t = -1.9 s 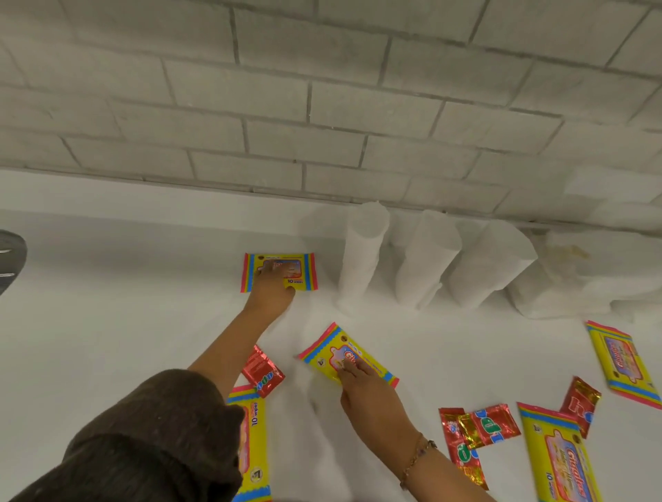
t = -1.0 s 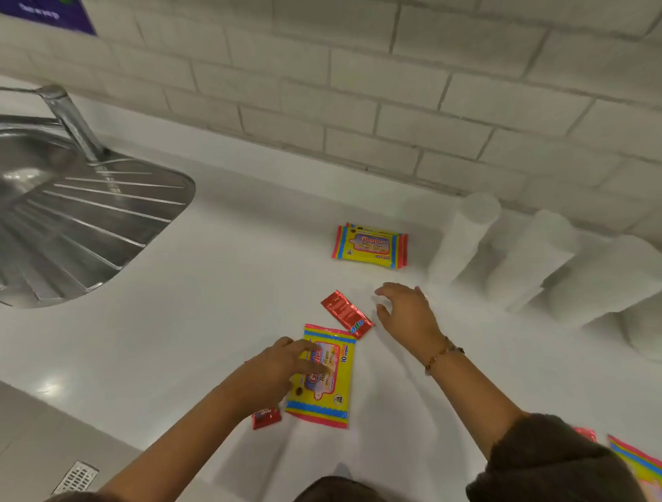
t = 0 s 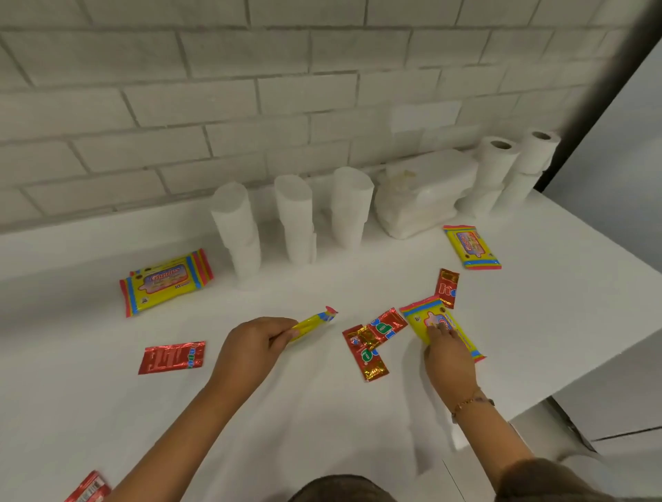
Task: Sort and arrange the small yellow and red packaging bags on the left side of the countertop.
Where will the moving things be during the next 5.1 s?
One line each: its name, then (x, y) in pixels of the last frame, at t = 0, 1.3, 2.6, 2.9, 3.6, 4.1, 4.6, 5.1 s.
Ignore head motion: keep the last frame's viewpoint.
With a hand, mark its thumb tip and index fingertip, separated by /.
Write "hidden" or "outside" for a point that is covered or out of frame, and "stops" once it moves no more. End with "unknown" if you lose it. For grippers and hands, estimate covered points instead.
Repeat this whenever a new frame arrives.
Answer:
yellow wipes packet: (309, 325) (174, 273) hidden hidden hidden hidden hidden hidden
yellow wipes packet: (442, 328) (202, 281) (162, 265) (162, 265) (162, 265) (162, 265) hidden hidden
yellow wipes packet: (472, 246) (472, 246) (472, 246) (471, 244) (405, 268) (200, 297) (157, 264) (156, 264)
red sachet with barcode: (89, 490) (89, 490) (89, 490) (89, 490) (89, 490) (89, 490) (89, 490) outside
left hand: (293, 328)/(298, 320) (154, 292)/(157, 274) (352, 292)/(362, 287) (392, 285)/(400, 280) (329, 293)/(339, 286) (119, 356)/(135, 343) outside/(11, 389) (81, 484)/(89, 470)
right hand: (433, 345)/(434, 325) (224, 286)/(209, 285) (432, 287)/(427, 279) (466, 270)/(468, 259) (438, 272)/(433, 275) (222, 297)/(219, 299) (167, 276)/(162, 280) (174, 345)/(164, 343)

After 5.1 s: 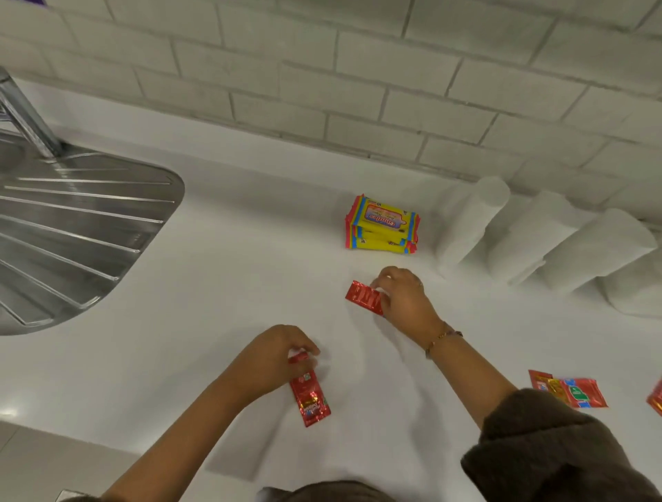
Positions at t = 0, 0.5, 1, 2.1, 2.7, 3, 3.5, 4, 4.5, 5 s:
red sachet with blue logo: (368, 298) (362, 298) (331, 266) (325, 221) stops
red sachet with barcode: (307, 390) (302, 369) (270, 277) (295, 213) stops
red and gold sachet with green logo: (541, 381) (541, 381) (541, 381) (541, 381) (541, 381) (547, 406) (440, 359) (285, 306) (234, 234) (245, 209)
red and gold sachet with green logo: (577, 392) (577, 392) (577, 392) (577, 392) (571, 390) (572, 392) (498, 372) (338, 318) (268, 243) (271, 215)
left hand: (316, 362)/(320, 355) (313, 385)/(317, 365) (272, 297)/(275, 287) (310, 239)/(321, 238) (519, 359)/(531, 359) (563, 428)/(572, 417) (457, 390)/(461, 368) (291, 329)/(295, 308) (229, 245)/(237, 232) (236, 217)/(249, 206)
right hand: (385, 295)/(375, 289) (372, 331)/(358, 313) (338, 301)/(325, 284) (356, 259)/(354, 237) (575, 394)/(568, 369) (590, 422)/(587, 395) (501, 399)/(500, 373) (347, 338)/(339, 315) (272, 255)/(267, 241) (276, 226)/(270, 210)

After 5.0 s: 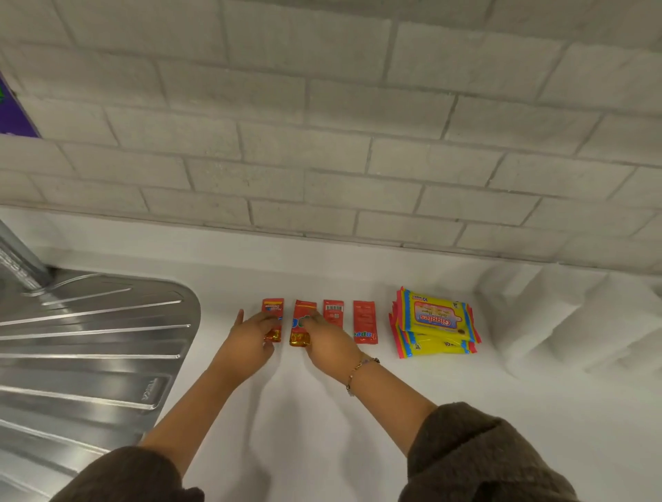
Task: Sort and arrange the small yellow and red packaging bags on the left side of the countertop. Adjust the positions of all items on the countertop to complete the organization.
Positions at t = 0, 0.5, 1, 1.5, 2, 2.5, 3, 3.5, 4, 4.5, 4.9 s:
red and gold sachet with white lettering: outside outside outside outside (466, 476) (342, 448) (247, 369) (241, 314) (240, 313) (240, 313) hidden
left hand: (268, 338)/(281, 320) (417, 387)/(429, 381) (653, 477)/outside (648, 491)/(659, 488) (459, 482)/(459, 460) (339, 486)/(336, 460) (237, 390)/(236, 370) (233, 328)/(234, 315) (319, 383)/(324, 363) outside outside
right hand: (315, 342)/(304, 320) (485, 419)/(472, 400) outside outside outside/(468, 500) (402, 467)/(389, 438) (379, 444)/(368, 425) (377, 428)/(366, 409) (413, 442)/(402, 421) outside outside

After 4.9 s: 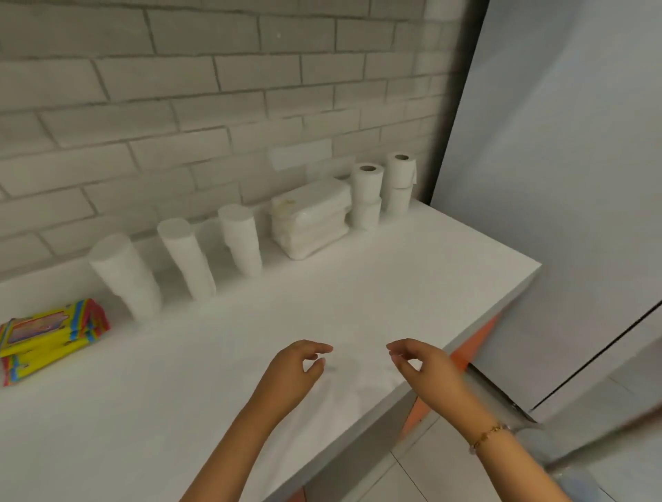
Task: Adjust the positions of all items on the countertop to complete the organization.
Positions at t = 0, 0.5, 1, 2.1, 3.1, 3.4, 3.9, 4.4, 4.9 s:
stack of two toilet rolls: (366, 195) (366, 195) (366, 195) (368, 192) (373, 185) stops
left hand: (324, 358)/(335, 347) (404, 281)/(412, 274) (398, 236)/(403, 227) (383, 209)/(353, 187) (386, 195)/(366, 176) (381, 193)/(372, 171) (384, 196)/(352, 180) (376, 224)/(364, 216) (302, 251)/(299, 246)
right hand: (394, 355)/(384, 348) (448, 281)/(439, 278) (449, 233)/(443, 231) (413, 191)/(407, 163) (397, 189)/(397, 169) (391, 189)/(391, 170) (393, 189)/(399, 167) (384, 207)/(391, 192) (358, 198)/(357, 202)

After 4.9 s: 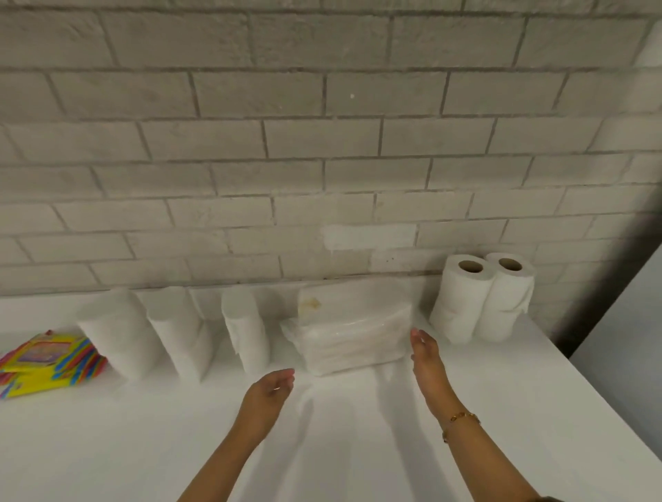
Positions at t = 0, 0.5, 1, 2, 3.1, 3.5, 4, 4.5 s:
plastic-wrapped white tissue packs: (352, 326) (354, 323) (355, 323) (383, 306) stops
stack of flattened white tissue rolls: (119, 333) (119, 333) (119, 333) (119, 333) (119, 333) (123, 328) (132, 328) (169, 320)
stack of flattened white tissue rolls: (180, 332) (180, 332) (180, 332) (180, 332) (180, 332) (180, 332) (169, 328) (198, 319)
stack of flattened white tissue rolls: (246, 330) (246, 330) (246, 330) (246, 330) (246, 330) (244, 324) (203, 323) (225, 313)
left hand: (291, 384)/(296, 372) (306, 320)/(294, 315) (309, 311)/(308, 315) (310, 299)/(307, 311) (108, 366)/(86, 342) (138, 354)/(118, 332) (156, 347)/(135, 324) (178, 338)/(166, 315)
right hand: (413, 330)/(418, 328) (411, 296)/(411, 305) (408, 305)/(407, 315) (432, 309)/(425, 313) (223, 358)/(266, 335) (222, 356)/(253, 330) (189, 354)/(193, 329) (204, 330)/(224, 312)

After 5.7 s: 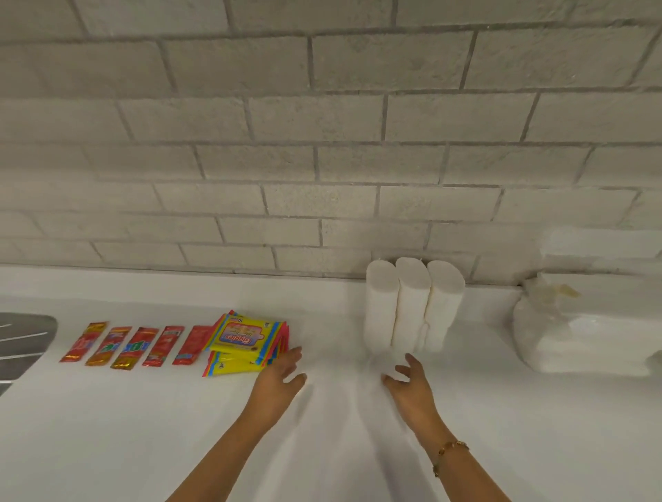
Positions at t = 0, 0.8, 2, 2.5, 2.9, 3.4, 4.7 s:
yellow wipes packet: (243, 334) (237, 338) (292, 321) (300, 318) stops
red sachet with blue logo: (192, 345) (192, 345) (192, 345) (192, 345) (192, 345) (199, 345) (212, 325)
red sachet with barcode: (163, 346) (163, 346) (163, 346) (163, 346) (163, 346) (159, 346) (185, 321)
red and gold sachet with green logo: (109, 346) (109, 346) (109, 346) (109, 346) (109, 346) (97, 346) (177, 325)
red and gold sachet with green logo: (134, 348) (134, 348) (134, 348) (134, 348) (134, 348) (134, 348) (174, 323)
left hand: (303, 380)/(302, 353) (203, 382)/(189, 332) (261, 339)/(265, 337) (240, 368)/(241, 348) (138, 401)/(149, 388) (45, 378)/(86, 346) (154, 344)/(171, 351)
right hand: (382, 376)/(404, 354) (240, 381)/(266, 355) (312, 356)/(313, 349) (318, 364)/(319, 366) (221, 382)/(236, 365) (110, 381)/(145, 374) (128, 342)/(185, 323)

